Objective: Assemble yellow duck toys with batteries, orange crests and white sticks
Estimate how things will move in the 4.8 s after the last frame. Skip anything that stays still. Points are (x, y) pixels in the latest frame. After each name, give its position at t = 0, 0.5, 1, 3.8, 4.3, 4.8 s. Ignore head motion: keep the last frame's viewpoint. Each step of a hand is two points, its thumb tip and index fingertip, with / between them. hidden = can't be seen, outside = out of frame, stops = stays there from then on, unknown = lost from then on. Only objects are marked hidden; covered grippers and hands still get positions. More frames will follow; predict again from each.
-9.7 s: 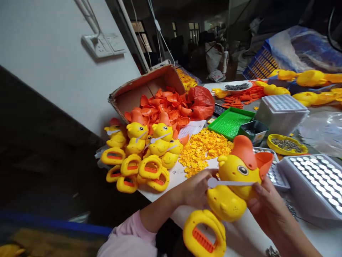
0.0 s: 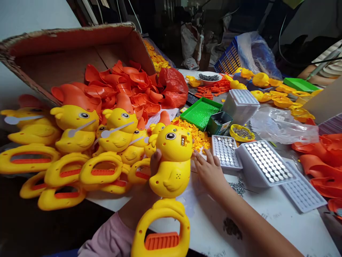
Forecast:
yellow duck toy with loop handle: hidden hidden hidden (186, 206) (191, 206) (196, 205)
small yellow battery cover: hidden hidden (209, 161) (209, 187) hidden hidden
orange plastic crest piece: hidden hidden hidden (251, 143) (214, 160) (234, 150)
right hand: (200, 165)/(193, 156) (197, 168)/(194, 171) (211, 162)/(213, 162) (261, 158)/(262, 125) (221, 156)/(219, 148) (241, 148)/(242, 151)

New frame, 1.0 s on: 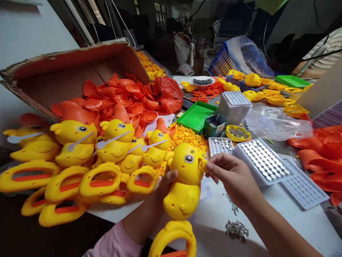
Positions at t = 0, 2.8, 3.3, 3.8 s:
yellow duck toy with loop handle: hidden (181, 212) (187, 211) (193, 211)
small yellow battery cover: (203, 165) (204, 191) hidden hidden
orange plastic crest piece: hidden (241, 145) (209, 163) (225, 153)
right hand: (204, 166)/(208, 166) (251, 158)/(250, 126) (215, 159)/(214, 151) (231, 150)/(234, 153)

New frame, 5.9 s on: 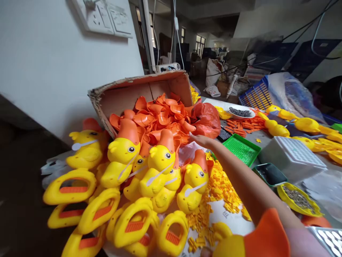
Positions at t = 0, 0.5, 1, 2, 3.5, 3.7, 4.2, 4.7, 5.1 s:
small yellow battery cover: hidden hidden outside outside hidden hidden hidden (260, 233) (261, 235)
orange plastic crest piece: hidden hidden (280, 231) (284, 247) hidden (245, 191) (261, 205) (279, 223) (276, 218)
orange plastic crest piece: hidden hidden outside outside hidden (229, 179) (240, 191) (253, 204) (252, 202)

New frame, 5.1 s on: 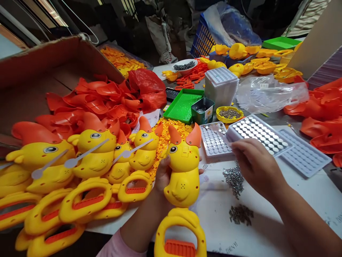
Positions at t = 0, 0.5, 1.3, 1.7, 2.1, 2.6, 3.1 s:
yellow duck toy with loop handle: (183, 189) (200, 201) (199, 202) (199, 201) (200, 203) (200, 207) (201, 207)
small yellow battery cover: (186, 152) (213, 168) (212, 171) (213, 171) (213, 173) stops
orange plastic crest piece: (194, 136) (214, 148) (209, 147) stops
orange plastic crest piece: (175, 135) (196, 145) (193, 146) (193, 145) (193, 147) stops
white plastic stick with round end: (224, 162) (245, 157) (255, 190) (254, 194) (252, 197) (249, 173) (209, 214)
left hand: (168, 158)/(192, 153) (197, 172)/(211, 174) (198, 173)/(200, 156) (198, 176)/(199, 155) (198, 180)/(196, 155) (195, 183)/(196, 155) (199, 185)/(197, 155)
right hand: (234, 152)/(228, 151) (222, 165)/(225, 164) (227, 174)/(220, 177) (226, 176)/(219, 177) (223, 177)/(215, 175) (221, 174)/(218, 176) (213, 177)/(217, 146)

